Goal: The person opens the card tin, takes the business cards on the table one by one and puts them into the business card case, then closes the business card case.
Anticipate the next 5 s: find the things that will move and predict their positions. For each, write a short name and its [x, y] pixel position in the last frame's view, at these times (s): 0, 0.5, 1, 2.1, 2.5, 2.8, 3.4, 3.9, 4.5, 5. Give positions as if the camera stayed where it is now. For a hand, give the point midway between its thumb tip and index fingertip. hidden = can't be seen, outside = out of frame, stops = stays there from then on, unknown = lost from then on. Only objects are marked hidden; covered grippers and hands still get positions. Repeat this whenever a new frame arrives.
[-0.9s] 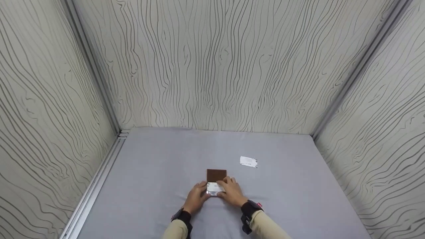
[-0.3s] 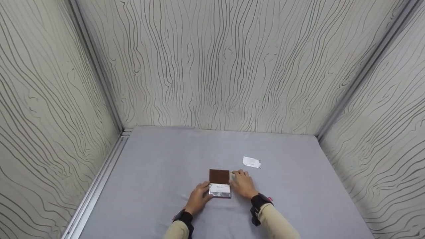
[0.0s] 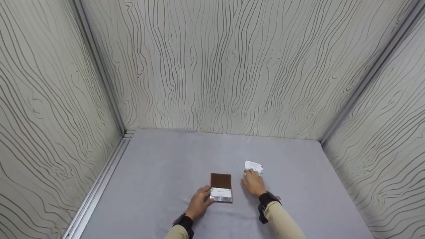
white business card: [254, 167] [253, 166] [253, 170] [254, 178] [253, 180] [249, 183] [236, 187] [225, 186] [221, 187] [221, 189]
right hand: [248, 181] [258, 179] [259, 180] [259, 179] [257, 178] [255, 178] [244, 185] [237, 187] [231, 189] [232, 191]

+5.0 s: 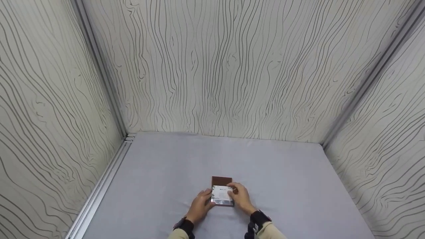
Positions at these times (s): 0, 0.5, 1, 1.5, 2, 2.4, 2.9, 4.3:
right hand: [233, 194] [233, 199] [233, 200] [233, 197] [235, 186] [235, 184] [234, 194] [233, 207]

